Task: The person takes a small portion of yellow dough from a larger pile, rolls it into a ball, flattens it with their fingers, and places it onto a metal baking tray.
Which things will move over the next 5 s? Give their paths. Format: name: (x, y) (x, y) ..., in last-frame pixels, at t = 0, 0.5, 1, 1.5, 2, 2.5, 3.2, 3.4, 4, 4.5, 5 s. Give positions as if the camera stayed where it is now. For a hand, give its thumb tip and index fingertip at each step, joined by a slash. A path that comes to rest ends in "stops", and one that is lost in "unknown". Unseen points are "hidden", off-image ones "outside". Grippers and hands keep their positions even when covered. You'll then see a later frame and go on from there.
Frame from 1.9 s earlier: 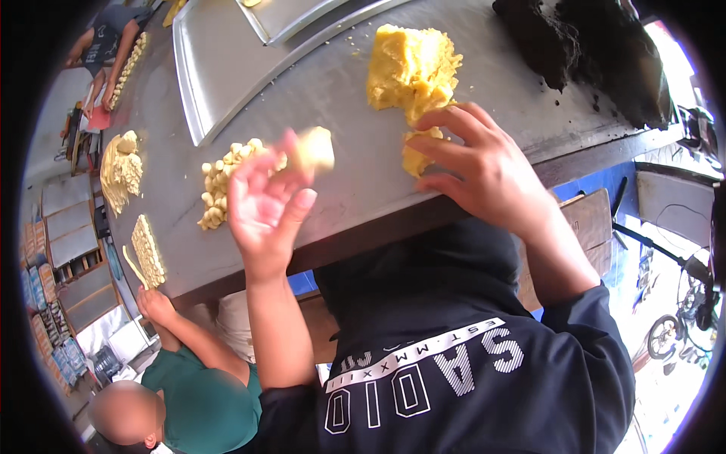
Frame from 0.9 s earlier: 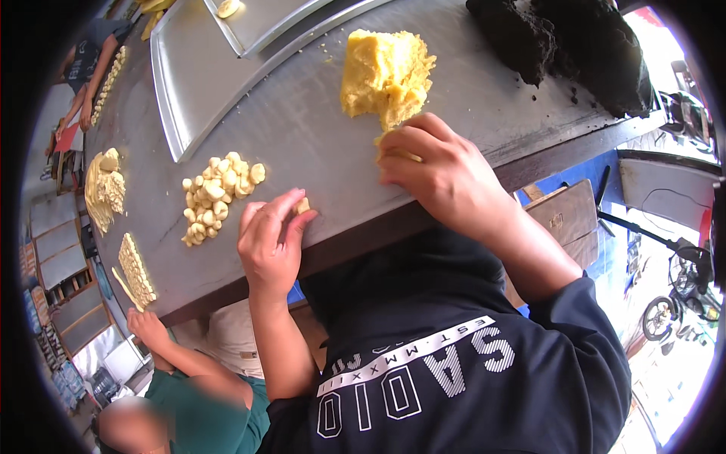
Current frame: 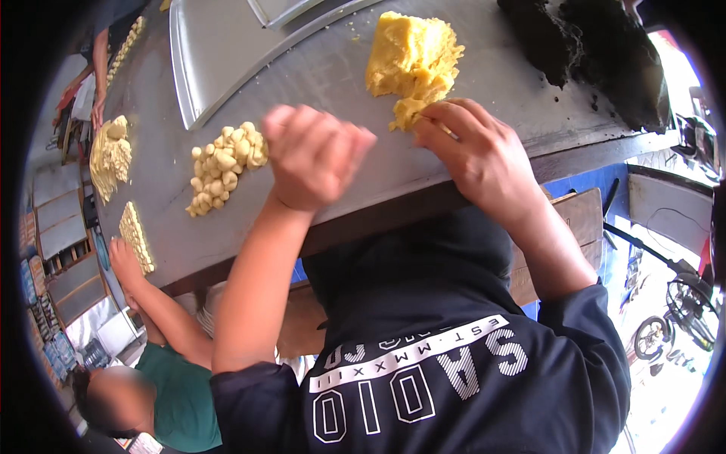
small pale dough piece: (311, 181) (309, 181) (333, 157) (331, 186) (330, 202) (311, 177) (314, 171) (328, 180) (343, 197) (323, 196) (303, 195)
yellow filling portion: (437, 127) (419, 128) (384, 157) (335, 186) (331, 204) (313, 177) (325, 179) (328, 180) (342, 198) hidden hidden
left hand: (368, 114)/(345, 132) (297, 178)/(287, 179) (306, 155)/(302, 132) (345, 174)/(332, 159) (387, 225)/(346, 192) (304, 171)/(332, 158) (325, 160)/(326, 159) (374, 188)/(342, 168) (392, 212)/(353, 188) (374, 201)/(334, 199) (284, 164)/(311, 178)
right hand: (430, 145)/(431, 139) (426, 151)/(410, 135) (402, 179)/(390, 150) (357, 192)/(340, 157) (353, 199)/(329, 165) (410, 144)/(401, 137) (427, 159)/(412, 148) (426, 159)/(421, 149) (361, 196)/(357, 164) (428, 108)/(413, 95) (393, 120)/(393, 116)

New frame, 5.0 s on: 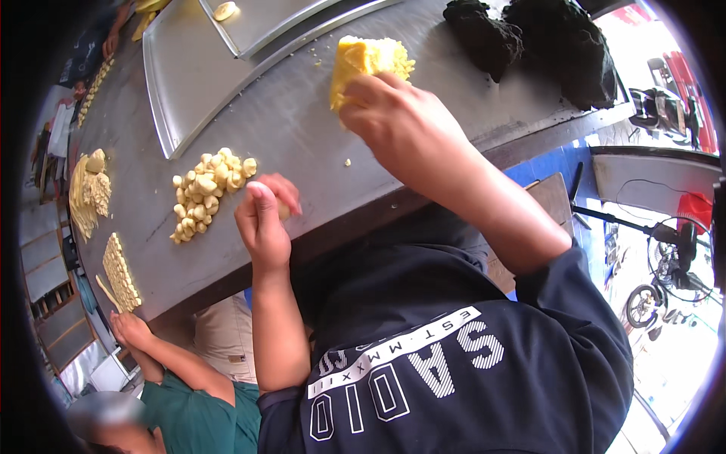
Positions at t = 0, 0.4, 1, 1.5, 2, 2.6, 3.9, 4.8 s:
small pale dough piece: (282, 209) (301, 181) (302, 202) (298, 205) (298, 205) (296, 211) hidden hidden
yellow filling portion: hidden hidden hidden (379, 127) (379, 133) (378, 140) (388, 142) (392, 148)
left hand: (264, 181)/(289, 193) (308, 187)/(295, 152) (304, 205)/(294, 165) (307, 215)/(286, 181) (299, 186)/(290, 183) (295, 209)/(286, 198) (299, 205)/(286, 185) (268, 194)/(262, 185)
right hand: (358, 134)/(357, 130) (365, 164)/(351, 162) (368, 153)/(355, 150) (395, 151)/(378, 140) (368, 152)/(344, 133) (381, 161)/(372, 150) (392, 152)/(391, 136) (396, 159)/(388, 133)

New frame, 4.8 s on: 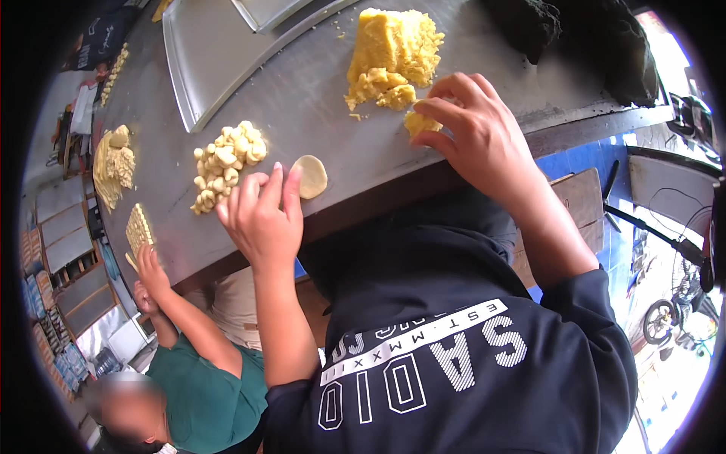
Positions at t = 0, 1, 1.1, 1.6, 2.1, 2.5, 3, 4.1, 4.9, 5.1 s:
small pale dough piece: (309, 176) (323, 172) (333, 185) (326, 180) (338, 203) (329, 189) hidden (327, 171) (320, 180) (319, 184)
yellow filling portion: (421, 124) (325, 171) (333, 184) (327, 181) hidden hidden hidden hidden hidden hidden
yellow filling portion: hidden hidden hidden hidden hidden hidden hidden hidden (402, 121) (422, 103)
left hand: (290, 165)/(283, 157) (358, 168)/(328, 149) (379, 201)/(341, 161) (332, 164)/(325, 167) (369, 192)/(349, 176) (346, 170)/(329, 170) (333, 173)/(321, 182) (325, 171)/(314, 125) (319, 189)/(311, 172) (312, 180)/(306, 178)
right hand: (425, 136)/(417, 108) (352, 194)/(327, 183) (347, 191)/(323, 171) (365, 140)/(357, 111) (339, 190)/(306, 161) (348, 182)/(342, 165) (393, 126)/(388, 118) (425, 91)/(409, 82) (415, 144)/(395, 111) (436, 124)/(423, 92)

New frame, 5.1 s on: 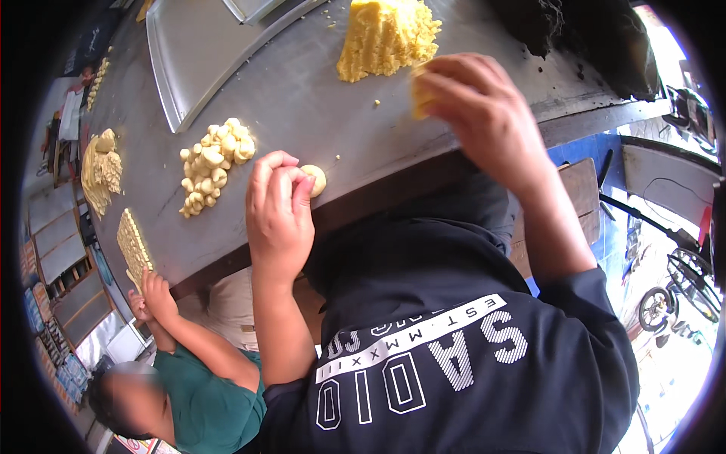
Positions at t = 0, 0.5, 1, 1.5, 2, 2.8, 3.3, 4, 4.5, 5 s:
small pale dough piece: hidden hidden hidden hidden hidden (227, 171) (305, 158) (262, 172) (313, 155) (314, 161)
yellow filling portion: (421, 94) (366, 106) (394, 81) (395, 107) (404, 111) (406, 112) (409, 109) (413, 108) stops
pale dough scrap: hidden hidden hidden hidden hidden hidden (317, 160) (266, 126) stops
left hand: (305, 176)/(299, 174) (305, 126)/(291, 138) (323, 196)/(287, 163) (333, 175)/(299, 128) (247, 152)/(230, 140) (229, 181)/(217, 172) (306, 161)/(287, 144) (260, 172)/(254, 151) (314, 163)/(311, 145) (323, 179)/(314, 164)
right hand: (435, 116)/(421, 82) (380, 136)/(367, 123) (413, 117)/(394, 105) (416, 126)/(399, 117) (403, 131)/(397, 112) (406, 128)/(401, 113) (374, 156)/(363, 109) (322, 131)/(292, 97) (417, 128)/(417, 109) (411, 124)/(420, 110)

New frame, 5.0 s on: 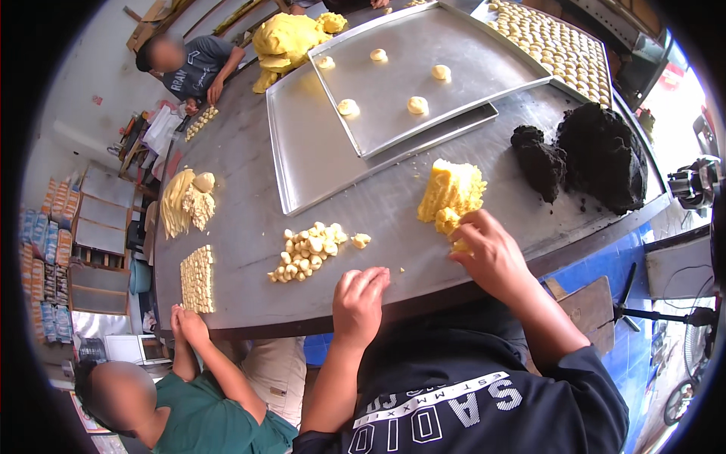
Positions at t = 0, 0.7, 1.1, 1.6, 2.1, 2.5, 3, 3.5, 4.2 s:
small pale dough piece: (389, 272) (391, 278) (386, 275) (391, 272) (387, 254) (391, 262) (396, 287) (387, 263) (360, 251)
yellow filling portion: (461, 244) (470, 245) (475, 246) (440, 255) (428, 260) (395, 263) (395, 287) (387, 265) hidden
left hand: (392, 286)/(388, 274) (424, 226)/(416, 234) (381, 257)/(373, 258) (377, 264)/(374, 255) (369, 250)/(373, 237) (389, 262)/(386, 241) (429, 308)/(408, 284) (391, 246)/(402, 254) (343, 227)/(363, 232)
right hand: (458, 256)/(464, 247) (464, 251)/(471, 245) (469, 253)/(474, 242) (452, 269)/(446, 257) (438, 269)/(431, 259) (409, 276)/(402, 265) (410, 286)/(397, 269) (464, 237)/(455, 215) (447, 247)/(442, 236)

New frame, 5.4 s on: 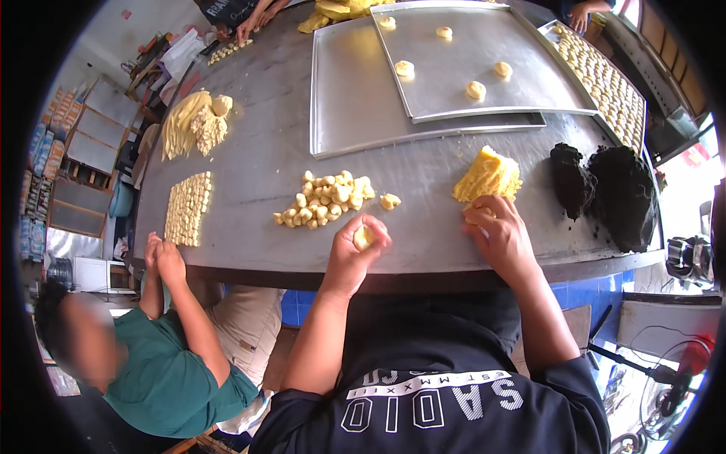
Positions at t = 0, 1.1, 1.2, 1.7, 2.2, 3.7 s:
small pale dough piece: (364, 237) (386, 242) (388, 243) (406, 244) (400, 258) (393, 247)
left hand: (391, 239)/(379, 239) (375, 235)/(385, 249) (395, 242)/(396, 244) (402, 245)/(407, 207) (399, 256)/(404, 228) (398, 268)/(392, 236)

